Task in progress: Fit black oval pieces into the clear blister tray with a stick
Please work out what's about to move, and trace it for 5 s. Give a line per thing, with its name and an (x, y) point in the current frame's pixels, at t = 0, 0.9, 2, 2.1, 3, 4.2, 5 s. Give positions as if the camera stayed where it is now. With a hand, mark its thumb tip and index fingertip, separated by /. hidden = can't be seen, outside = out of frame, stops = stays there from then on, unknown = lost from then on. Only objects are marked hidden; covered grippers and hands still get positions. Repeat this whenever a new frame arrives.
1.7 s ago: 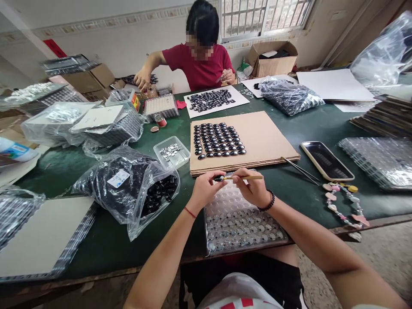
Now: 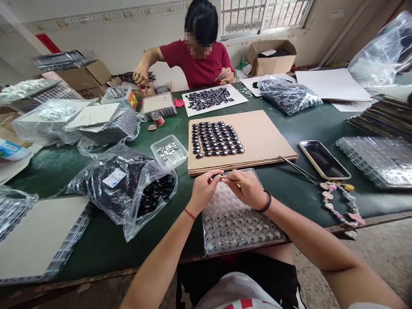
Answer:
thin wooden stick: (237, 182) (232, 164) (229, 117) (229, 118) (273, 182) (242, 169) (251, 174)
black oval piece: hidden hidden (191, 167) (192, 166) (213, 181) (214, 179) (216, 182)
left hand: (221, 176)/(223, 173) (223, 176)/(226, 171) (188, 165)/(188, 161) (187, 164)/(188, 161) (215, 171)/(214, 180) (223, 177)/(223, 173) (228, 181)/(226, 183)
right hand: (227, 182)/(227, 185) (221, 181)/(217, 172) (226, 122)/(228, 123) (227, 121)/(229, 122) (260, 185)/(264, 193) (235, 168)/(233, 175) (235, 171)/(234, 177)

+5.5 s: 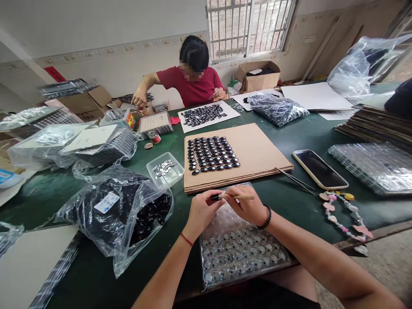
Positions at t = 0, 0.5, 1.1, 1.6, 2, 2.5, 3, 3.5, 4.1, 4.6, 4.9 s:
thin wooden stick: (239, 197) (239, 198) (242, 190) (223, 187) (231, 178) (233, 133) (219, 131) (230, 136) (282, 189) (278, 211) (254, 179)
left hand: (225, 200)/(223, 193) (225, 200)/(224, 195) (221, 196)/(224, 196) (218, 192)/(219, 190) (169, 210)/(169, 204) (163, 209)/(163, 206) (146, 204)/(143, 202) (143, 203)/(143, 202) (145, 201)/(142, 209) unknown
right hand: (225, 195)/(228, 202) (225, 197)/(228, 203) (226, 190)/(229, 199) (221, 197)/(217, 193) (227, 187)/(223, 185) (231, 139)/(228, 138) (222, 135)/(221, 136) (227, 140)/(225, 140) (275, 195)/(261, 200) (272, 216)/(271, 222) (241, 189)/(243, 194)

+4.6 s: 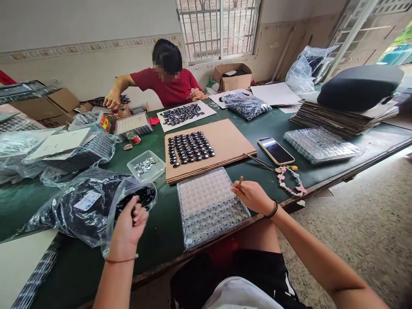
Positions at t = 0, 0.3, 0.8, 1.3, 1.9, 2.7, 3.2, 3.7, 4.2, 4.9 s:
thin wooden stick: (239, 185) (217, 161) (208, 173) (205, 172) (208, 169) (207, 170) (209, 167) (212, 164) (212, 169) (208, 173)
black oval piece: hidden (175, 179) (187, 186) (185, 186) (186, 185) (186, 187) (183, 187) (164, 180) (191, 185) (194, 183)
right hand: (234, 189)/(236, 194) (207, 169)/(211, 174) (198, 175)/(197, 179) (196, 174)/(200, 180) (199, 170)/(202, 176) (199, 171)/(201, 176) (202, 167)/(203, 172) (202, 166)/(203, 170) (200, 172)/(202, 177) (197, 176)/(200, 180)

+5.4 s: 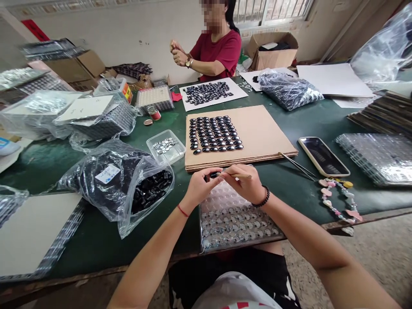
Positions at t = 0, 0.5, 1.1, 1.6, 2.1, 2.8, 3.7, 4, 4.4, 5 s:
thin wooden stick: (237, 175) (231, 184) (237, 153) (236, 150) (255, 135) (294, 132) (229, 164) (234, 173) (232, 175) (245, 161)
black oval piece: (214, 175) (212, 173) (207, 173) (223, 162) (249, 143) (247, 147) stops
black oval piece: hidden hidden hidden hidden (205, 168) (203, 165) (209, 175) (211, 179) (212, 181) (210, 174)
left hand: (223, 177)/(222, 171) (218, 172)/(221, 170) (216, 171)/(217, 168) (211, 166)/(213, 163) (205, 166)/(209, 162) (205, 165)/(207, 165) (219, 176)/(221, 173) (220, 176)/(221, 179) (219, 178)/(218, 184) (215, 170)/(218, 167)
right hand: (223, 174)/(226, 178) (219, 180)/(220, 183) (230, 156)/(232, 168) (227, 161)/(225, 159) (254, 142)/(251, 142) (282, 128)/(268, 136) (221, 167)/(224, 173) (224, 175)/(226, 181) (222, 177)/(222, 181) (233, 159)/(230, 166)

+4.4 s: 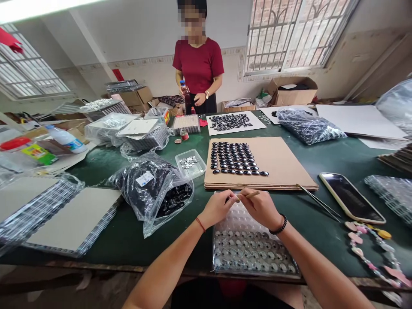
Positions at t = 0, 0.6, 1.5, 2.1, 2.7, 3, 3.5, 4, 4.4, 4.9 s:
thin wooden stick: (250, 195) (263, 184) (267, 182) (261, 185) (257, 188) (257, 189) (256, 187) (257, 188) (259, 189) (255, 194)
left hand: (237, 197)/(236, 202) (235, 188)/(237, 187) (197, 167)/(193, 164) (239, 193)/(235, 195) (241, 196)/(239, 197) (241, 195)/(237, 196) (241, 196)/(238, 196) (241, 196)/(237, 195) (243, 199)/(241, 193) (242, 199)/(241, 194)
right hand: (240, 195)/(240, 200) (252, 180)/(248, 186) (257, 180)/(252, 184) (253, 183)/(247, 189) (248, 186)/(245, 192) (249, 185)/(246, 191) (251, 186)/(247, 191) (252, 186)/(247, 191) (250, 187)/(246, 194) (244, 193)/(244, 199)

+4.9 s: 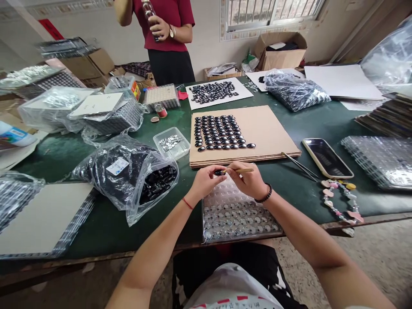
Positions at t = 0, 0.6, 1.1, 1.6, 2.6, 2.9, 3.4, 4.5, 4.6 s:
thin wooden stick: (239, 170) (238, 161) (232, 157) (252, 141) (287, 128) (273, 195) (241, 157) (241, 166) (242, 163)
black oval piece: (219, 173) (218, 174) (218, 172) (241, 147) (251, 141) stops
black oval piece: hidden hidden hidden hidden (211, 164) (212, 167) (212, 178) (210, 172) (206, 167)
left hand: (227, 176)/(226, 171) (227, 176)/(227, 173) (227, 175)/(228, 170) (224, 173)/(220, 160) (212, 166)/(215, 159) (216, 164)/(218, 162) (224, 175)/(223, 185) (219, 167)/(218, 173) (214, 163)/(214, 168)
right hand: (228, 170)/(229, 176) (229, 162)/(229, 171) (223, 168)/(224, 168) (242, 150)/(239, 146) (284, 123)/(270, 133) (258, 197)/(262, 205) (231, 163)/(234, 167) (228, 166)/(231, 171) (229, 165)/(231, 170)

